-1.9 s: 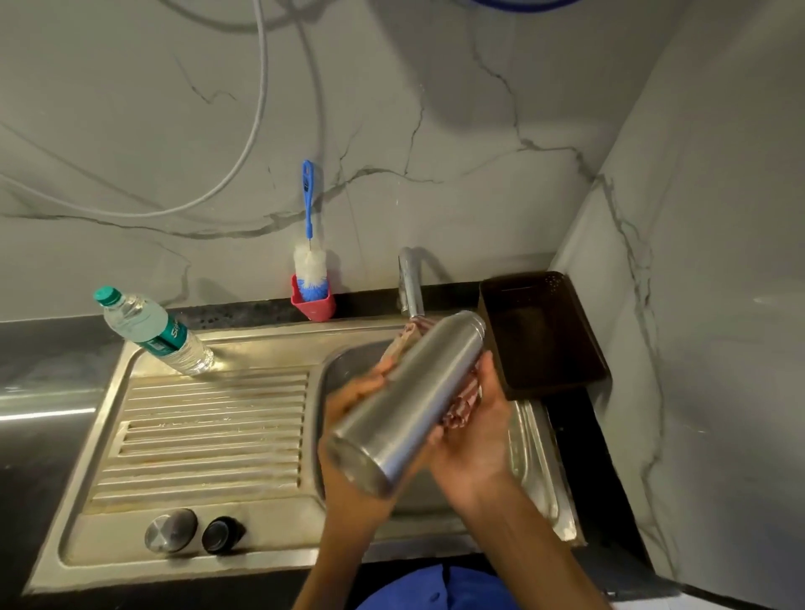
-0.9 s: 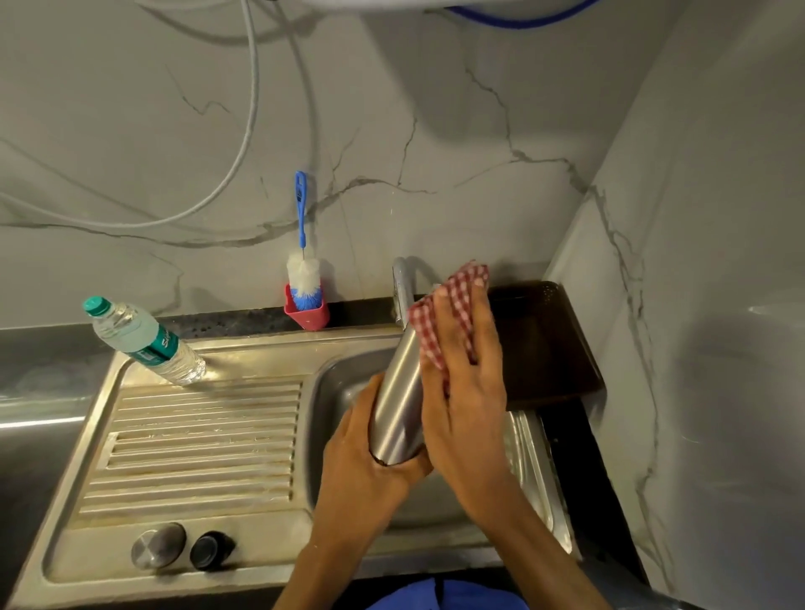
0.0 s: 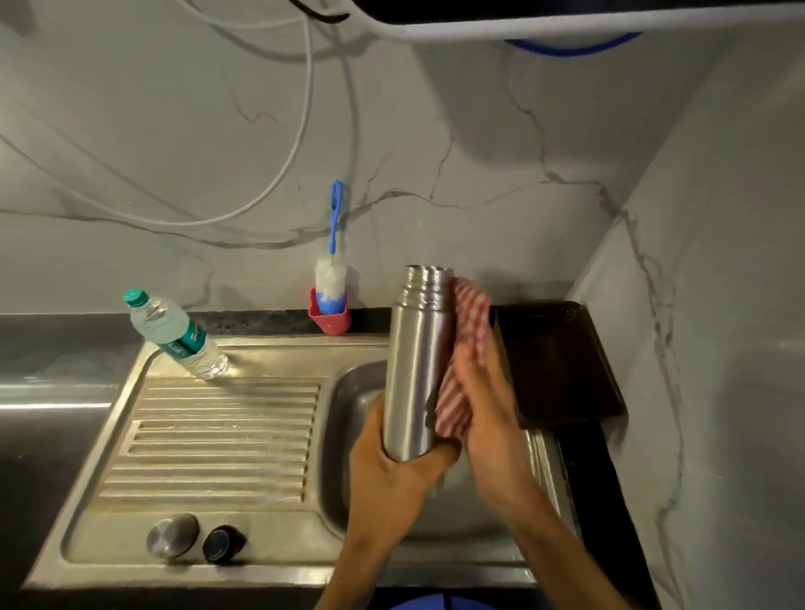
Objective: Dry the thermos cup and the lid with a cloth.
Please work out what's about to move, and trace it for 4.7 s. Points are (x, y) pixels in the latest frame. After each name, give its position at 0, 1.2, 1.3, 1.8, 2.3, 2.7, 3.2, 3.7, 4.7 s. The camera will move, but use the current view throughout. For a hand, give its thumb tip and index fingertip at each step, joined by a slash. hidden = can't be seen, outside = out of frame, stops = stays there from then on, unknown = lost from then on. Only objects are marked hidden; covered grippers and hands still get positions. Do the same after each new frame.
stainless steel thermos: (418, 365) (387, 307) (387, 314) (387, 333) (405, 344) (436, 372) (448, 408) (468, 386) (456, 340)
red and white checkered cloth: (463, 352) (454, 406) (435, 445) (454, 399) (444, 427) (480, 386) (500, 368) (527, 362) (498, 325)
left hand: (467, 454)/(425, 388) (387, 280)/(407, 292) (370, 268)/(406, 291) (420, 291)/(391, 277) (388, 301)/(387, 276) (403, 328)/(402, 291) (437, 474)/(434, 370) (404, 392)/(410, 389) (496, 385)/(438, 350)
right hand: (455, 348)/(458, 303) (451, 358)/(423, 343) (452, 362)/(412, 363) (431, 394)/(423, 358) (453, 398)/(435, 361) (492, 346)/(451, 338) (517, 331)/(475, 331) (559, 326)/(519, 314) (506, 329)/(472, 320)

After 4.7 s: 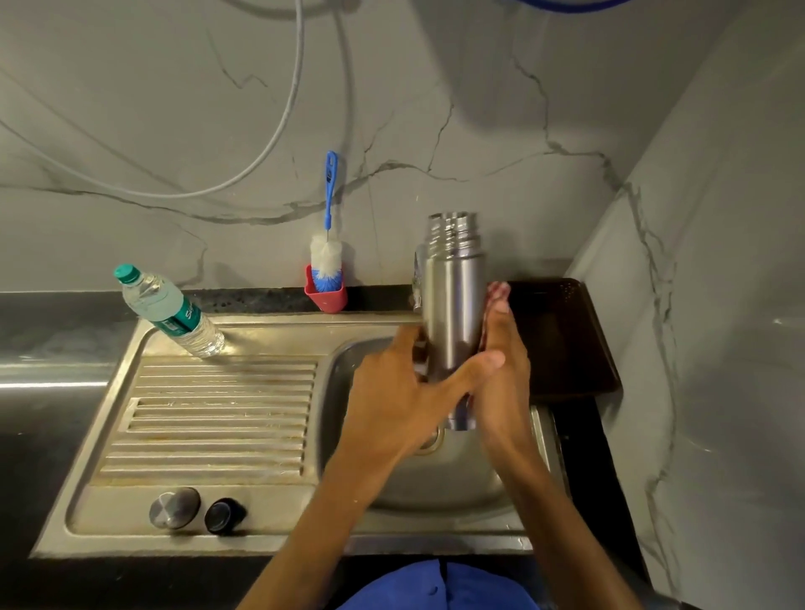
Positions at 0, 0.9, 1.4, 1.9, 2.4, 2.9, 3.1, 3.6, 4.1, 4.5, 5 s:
stainless steel thermos: (453, 314) (368, 318) (382, 335) (342, 365) (199, 407) (23, 482) (14, 492) (64, 498) (67, 499) stops
red and white checkered cloth: (496, 299) (460, 379) (578, 303) (529, 342) (533, 351) stops
left hand: (492, 359)/(434, 325) (397, 339)/(371, 295) (415, 353)/(384, 308) (371, 384)/(339, 342) (217, 435)/(175, 384) outside outside (23, 540)/(24, 485) (31, 538)/(26, 484) (41, 572)/(18, 553) (218, 542)/(229, 483)
right hand: (503, 303)/(468, 295) (470, 344)/(449, 353) (588, 295)/(582, 294) (544, 359)/(536, 348) (316, 432)/(310, 386) (38, 522)/(44, 469) outside/(25, 484) (58, 530)/(62, 495) (68, 527)/(67, 484) (125, 513)/(127, 480) (277, 475)/(273, 453)

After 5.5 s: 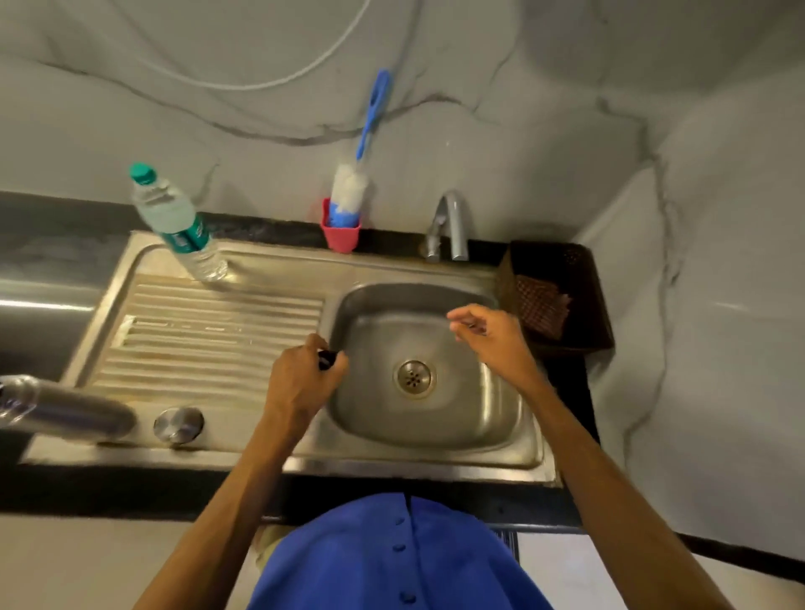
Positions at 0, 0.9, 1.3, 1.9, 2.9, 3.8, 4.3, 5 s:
red and white checkered cloth: (541, 306) (538, 307) (560, 275) (466, 297) (448, 326) (463, 321) (447, 319) (442, 318)
black thermos stopper: (326, 360) (413, 305) (423, 311) (446, 301) (431, 295) (400, 310) (427, 316) (419, 321)
left hand: (342, 356)/(326, 350) (439, 313)/(420, 287) (437, 331)/(422, 296) (460, 320)/(442, 291) (454, 314)/(425, 272) (422, 319)/(405, 298) (442, 340)/(427, 302) (440, 342)/(419, 308)
right hand: (455, 328)/(449, 321) (530, 285)/(536, 287) (580, 262)/(574, 257) (490, 275)/(459, 271) (463, 305)/(436, 294) (488, 320)/(458, 306) (462, 298)/(443, 286) (457, 298)/(431, 294)

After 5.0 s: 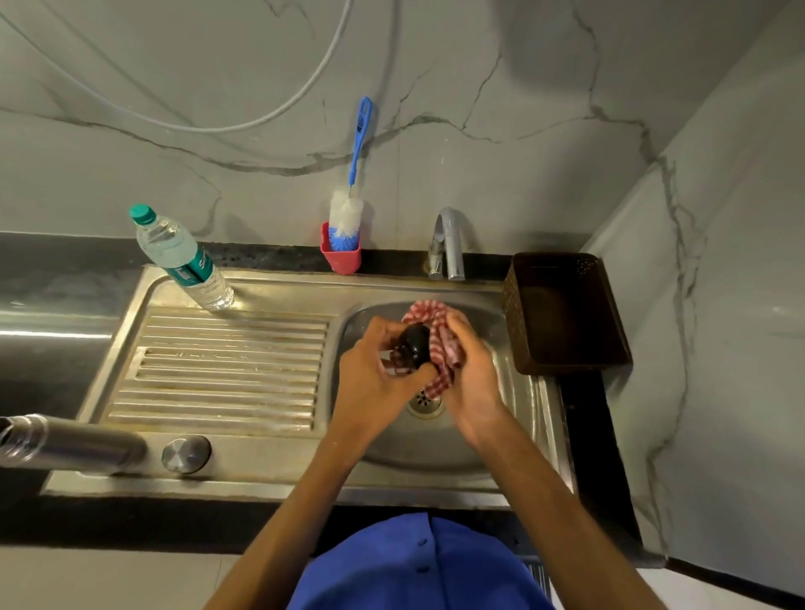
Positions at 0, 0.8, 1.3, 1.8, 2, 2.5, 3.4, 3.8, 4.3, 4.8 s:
red and white checkered cloth: (436, 342) (382, 377) (314, 360) (252, 396) (256, 400) (328, 380) (461, 345) (435, 353) (425, 366) (452, 331)
black thermos stopper: (414, 345) (352, 341) (226, 466) (239, 464) stops
steel thermos cup lid: (186, 454) (186, 454) (186, 454) (186, 454) (195, 440) (222, 399) (374, 357) (395, 324) (405, 331) (425, 331)
left hand: (435, 367)/(411, 333) (369, 359)/(339, 339) (231, 486)/(210, 460) (222, 493)/(199, 458) (186, 464)/(174, 424) (227, 407)/(200, 396) (378, 364)/(359, 358) (415, 340)/(377, 315) (419, 345)/(399, 305) (443, 327)/(421, 302)
right hand: (451, 320)/(424, 317) (392, 332)/(377, 341) (356, 369)/(322, 354) (284, 374)/(258, 375) (283, 378)/(265, 374) (364, 356)/(339, 353) (497, 334)/(469, 328) (452, 342)/(433, 330) (453, 336)/(418, 332) (462, 333)/(434, 322)

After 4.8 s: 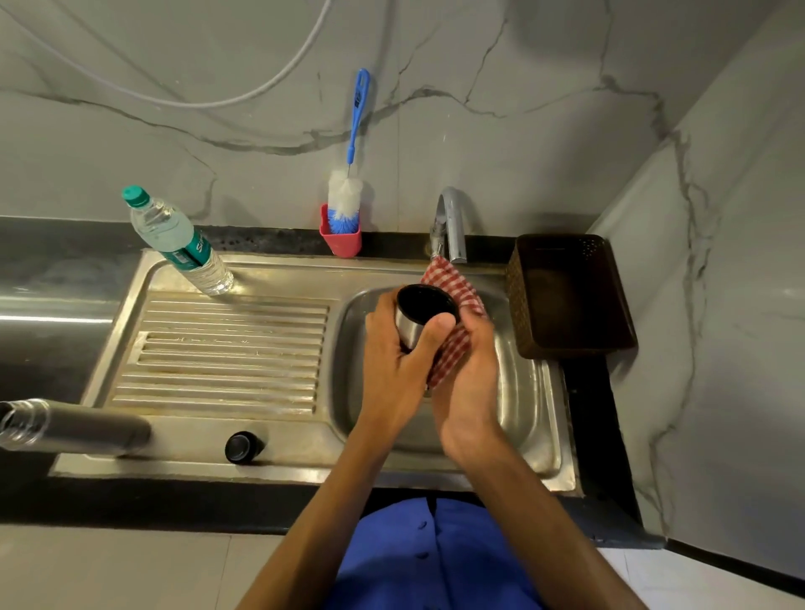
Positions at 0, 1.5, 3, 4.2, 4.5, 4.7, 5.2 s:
red and white checkered cloth: (453, 314) (461, 302) (453, 364) (420, 382) (416, 418) (427, 414) (446, 388)
steel thermos cup lid: (425, 314) (441, 323) (425, 328) (406, 349) (392, 373) (395, 365) (377, 367)
left hand: (443, 310)/(421, 285) (470, 324)/(450, 314) (441, 359)/(436, 287) (400, 341)/(401, 353) (391, 352)/(390, 387) (395, 379)/(395, 346) (364, 411)/(385, 376)
right hand: (463, 316)/(435, 305) (488, 299)/(452, 293) (453, 324)/(431, 321) (411, 390)/(410, 376) (399, 383)/(391, 396) (417, 370)/(403, 369) (444, 346)/(429, 348)

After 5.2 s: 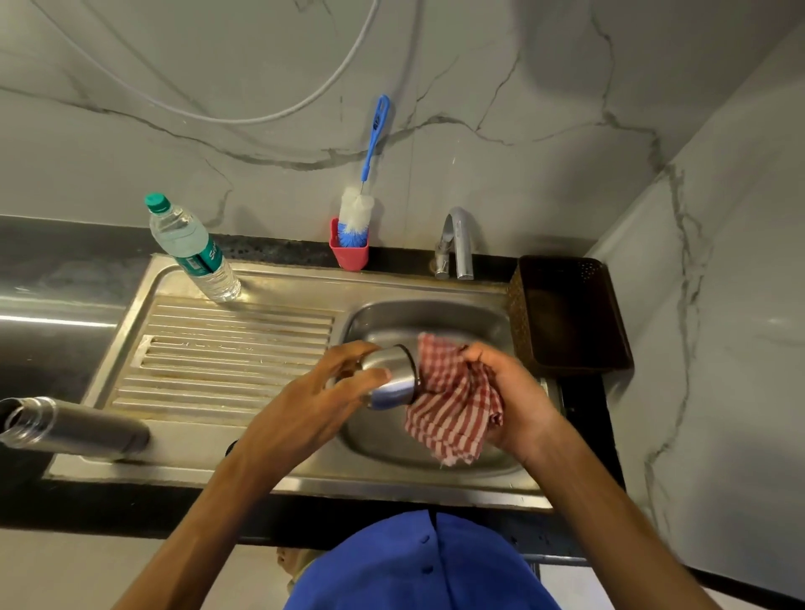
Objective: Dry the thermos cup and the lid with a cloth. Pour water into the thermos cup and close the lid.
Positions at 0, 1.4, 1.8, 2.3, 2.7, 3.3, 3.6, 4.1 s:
red and white checkered cloth: (452, 400) (559, 319) (559, 319) (559, 319) (559, 319) (559, 319) hidden hidden
steel thermos cup lid: (390, 376) (320, 388) (204, 454) (166, 451) (179, 446) stops
left hand: (378, 418)/(398, 385) (348, 411)/(321, 362) (224, 478)/(193, 435) (132, 510)/(130, 476) (33, 513)/(38, 498) (50, 237)/(61, 212) (150, 211)/(178, 195) (157, 182)/(123, 190)
right hand: (453, 358)/(438, 360) (457, 360)/(451, 345) (212, 491)/(204, 423) (151, 480)/(167, 437) (156, 462)/(181, 403) (156, 289)/(220, 237) (153, 261)/(181, 220) (148, 256)/(178, 224)

